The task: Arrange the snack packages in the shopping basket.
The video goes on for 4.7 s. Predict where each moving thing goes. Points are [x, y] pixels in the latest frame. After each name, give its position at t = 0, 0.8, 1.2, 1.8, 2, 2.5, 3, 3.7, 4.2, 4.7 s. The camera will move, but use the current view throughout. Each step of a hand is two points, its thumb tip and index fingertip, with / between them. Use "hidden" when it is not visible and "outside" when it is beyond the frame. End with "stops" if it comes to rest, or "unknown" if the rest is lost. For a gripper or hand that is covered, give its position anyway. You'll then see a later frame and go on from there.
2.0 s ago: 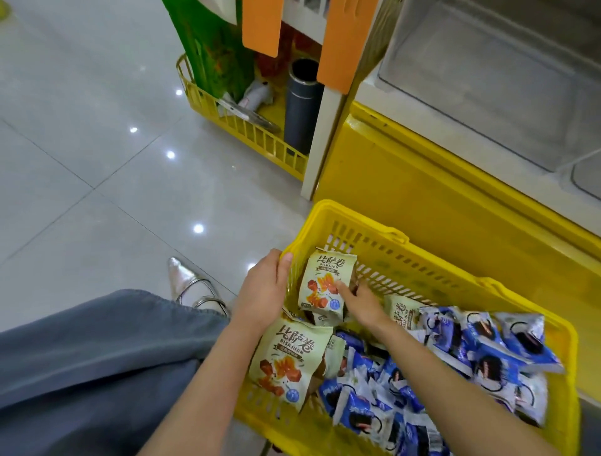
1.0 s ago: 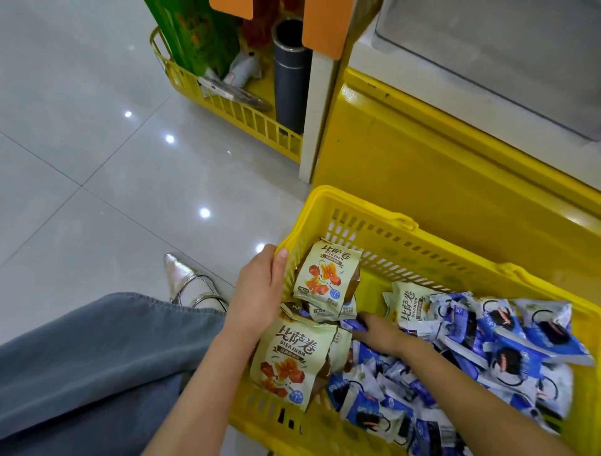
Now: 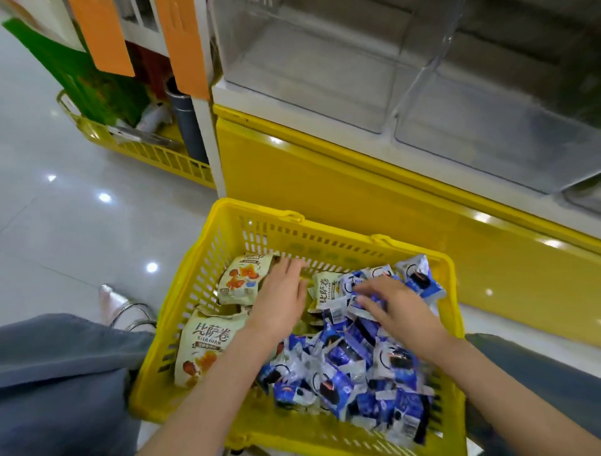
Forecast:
cream and brown pizza roll bag: [327, 287] [328, 278] [318, 282] [245, 259] [253, 268] [247, 267] stops
left hand: [305, 276]/[309, 261] [327, 286]/[311, 280] [313, 262]/[301, 238] [194, 259]/[194, 272] [195, 258]/[196, 270] [194, 257]/[196, 272] [210, 243]/[211, 234] [314, 289]/[314, 279] [321, 286]/[318, 287] [324, 271]/[322, 275]
right hand: [356, 297]/[351, 287] [388, 245]/[382, 234] [317, 290]/[325, 263] [247, 252]/[261, 268] [256, 257]/[266, 268] [270, 329]/[273, 323] [317, 289]/[312, 274] [347, 285]/[343, 273] [356, 272]/[354, 268] [313, 302]/[316, 257]

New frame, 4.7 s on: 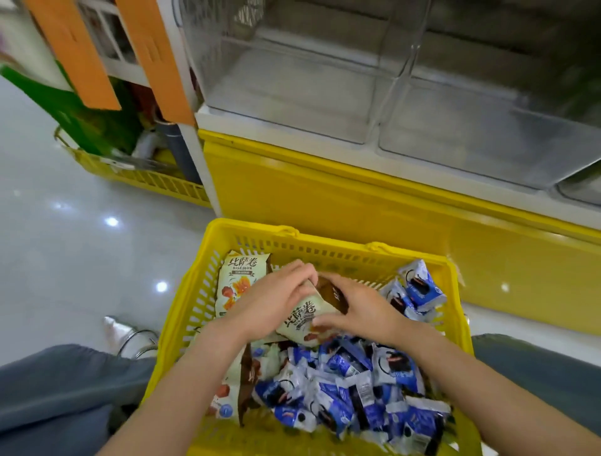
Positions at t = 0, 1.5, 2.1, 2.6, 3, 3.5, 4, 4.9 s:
cream and brown pizza roll bag: [310, 312] [242, 266] stops
handful of blue cookie packets: hidden hidden [294, 377] [310, 306] [327, 299] [327, 299] hidden hidden
handful of blue cookie packets: hidden hidden [331, 390] [360, 293] hidden hidden hidden hidden
handful of blue cookie packets: hidden hidden hidden hidden [345, 357] [345, 359] [318, 299] [301, 301]
handful of blue cookie packets: hidden hidden hidden hidden [383, 355] [381, 361] [353, 305] hidden
left hand: [318, 286]/[316, 290] [239, 308]/[246, 296] [295, 398]/[287, 353] [311, 305]/[305, 304] [337, 332]/[328, 309] [347, 362]/[333, 340] [319, 296]/[307, 288] [339, 418]/[338, 391]
right hand: [309, 318]/[311, 270] [299, 384]/[310, 340] [325, 404]/[333, 368] [356, 288]/[367, 307] [370, 339]/[370, 315] [370, 367]/[380, 336] [340, 297]/[357, 294] [366, 372]/[380, 343]

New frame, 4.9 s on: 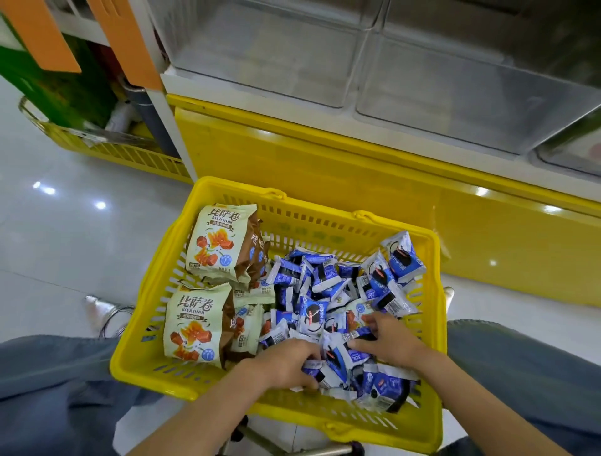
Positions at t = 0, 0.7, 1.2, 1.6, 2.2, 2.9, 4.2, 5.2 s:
handful of blue cookie packets: [317, 362] [315, 335] [310, 323] [303, 274] [296, 263] [296, 263] hidden hidden
handful of blue cookie packets: [383, 386] [383, 386] [375, 387] [370, 287] [345, 262] hidden hidden hidden
handful of blue cookie packets: hidden hidden hidden hidden [296, 348] [297, 356] [301, 250] [279, 280]
handful of blue cookie packets: hidden hidden hidden hidden [340, 348] [345, 341] [335, 241] [313, 257]
left hand: [320, 384]/[320, 359] [331, 327]/[298, 305] [316, 333]/[304, 311] [310, 281]/[298, 269] [293, 321]/[296, 315] [297, 342]/[297, 351] [305, 248]/[290, 236] [287, 339]/[282, 318]
right hand: [347, 341]/[362, 314] [323, 341]/[327, 308] [372, 403]/[369, 359] [359, 294]/[371, 286] [361, 282]/[367, 264] [342, 343]/[344, 307] [336, 248]/[345, 233] [363, 337]/[375, 316]

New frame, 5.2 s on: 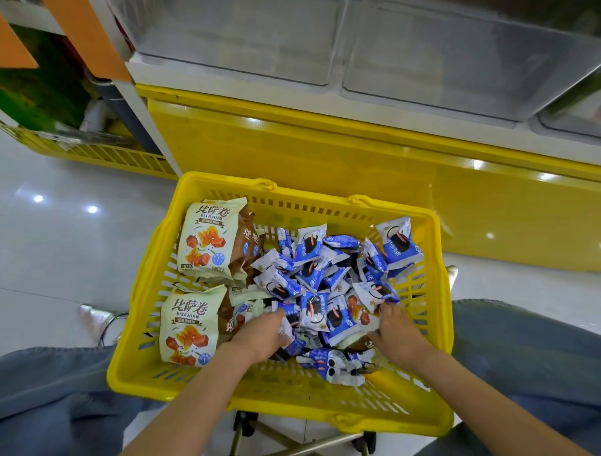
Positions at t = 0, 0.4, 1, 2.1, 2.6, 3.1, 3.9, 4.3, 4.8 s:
cream and brown pizza roll bag: [357, 317] [350, 321] [367, 339] [178, 327] [181, 323] stops
handful of blue cookie packets: hidden hidden hidden hidden hidden [285, 318] [295, 310] [294, 314] [290, 313]
handful of blue cookie packets: hidden hidden hidden hidden hidden hidden [352, 351] [350, 351] [331, 341]
left hand: [290, 333]/[283, 311] [311, 254]/[303, 249] [358, 359]/[347, 290] [133, 297]/[152, 306] [298, 320]/[298, 302] [330, 325]/[318, 315] [306, 317]/[294, 289] [303, 316]/[292, 292] [301, 320]/[289, 295]
right hand: [367, 324]/[377, 302] [353, 318]/[369, 336] [374, 318]/[379, 307] [198, 344]/[215, 329] [345, 343]/[344, 322] [335, 364]/[336, 349] [343, 304]/[343, 319] [353, 358]/[355, 331] [319, 370]/[332, 320]

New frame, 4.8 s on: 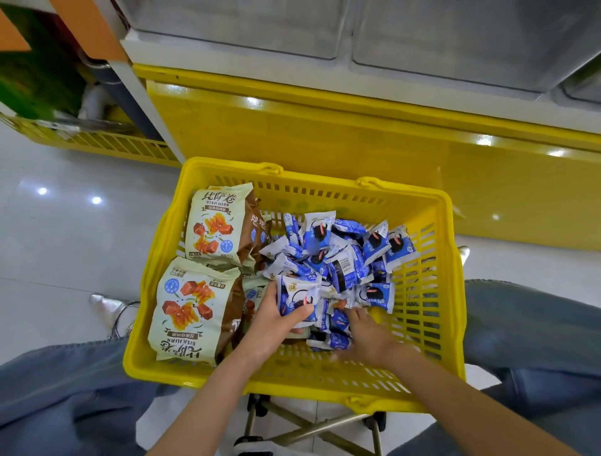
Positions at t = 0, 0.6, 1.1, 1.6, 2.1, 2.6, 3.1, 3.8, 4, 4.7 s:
cream and brown pizza roll bag: [340, 306] [340, 306] [340, 306] [340, 306] [349, 315] [371, 312] [280, 256] [212, 193] stops
handful of blue cookie packets: [300, 298] [292, 261] [304, 222] [305, 222] [305, 222] [305, 222] hidden hidden hidden hidden
handful of blue cookie packets: [340, 324] [366, 271] [350, 231] [348, 232] [348, 232] [348, 232] hidden hidden hidden hidden
left hand: [312, 304]/[299, 280] [304, 272]/[287, 248] [299, 223]/[297, 199] [314, 310]/[307, 288] [308, 332]/[302, 308] [360, 327]/[338, 275] [245, 262]/[235, 226] [153, 258]/[161, 274] [152, 255]/[160, 271] [149, 252]/[160, 265]
right hand: [329, 353]/[341, 304] [362, 281]/[370, 252] [356, 243]/[357, 226] [353, 327]/[359, 321] [354, 315]/[370, 318] [380, 298]/[401, 303] [277, 275]/[287, 254] [232, 207]/[255, 182] [278, 269]/[274, 268] [290, 311]/[298, 321]

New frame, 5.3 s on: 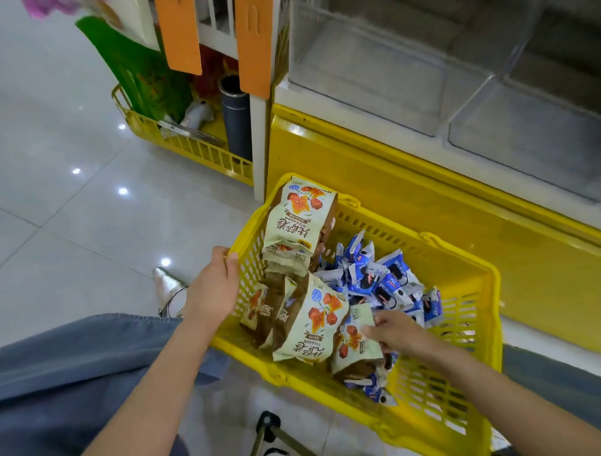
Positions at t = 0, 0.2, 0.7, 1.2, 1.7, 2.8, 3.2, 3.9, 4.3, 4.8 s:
cream and brown pizza roll bag: [315, 320] [315, 320] [315, 320] [315, 320] [315, 320] [315, 320] [315, 320] [315, 320] [315, 320] [332, 350]
cream and brown pizza roll bag: [357, 340] [371, 323] [360, 301] [249, 265] [233, 258] [213, 243] [232, 256] [257, 298] stops
cream and brown pizza roll bag: [286, 315] [286, 315] [286, 315] [286, 315] [292, 328] [257, 309] [254, 325] hidden hidden hidden
left hand: [231, 251]/[230, 255] [239, 262]/[238, 253] [351, 328]/[329, 249] [241, 262]/[226, 258] [227, 253]/[213, 249] [207, 240]/[188, 236] [205, 242]/[212, 244] [212, 273]/[222, 273] [216, 272]/[228, 294] [218, 273]/[217, 268]
right hand: [360, 325]/[381, 330] [370, 308]/[391, 315] [365, 277]/[368, 291] [311, 338]/[312, 304] [299, 302]/[305, 282] [270, 284]/[286, 295] [274, 277]/[281, 295] [269, 282]/[284, 272] [323, 289]/[323, 281] [324, 330]/[331, 322]

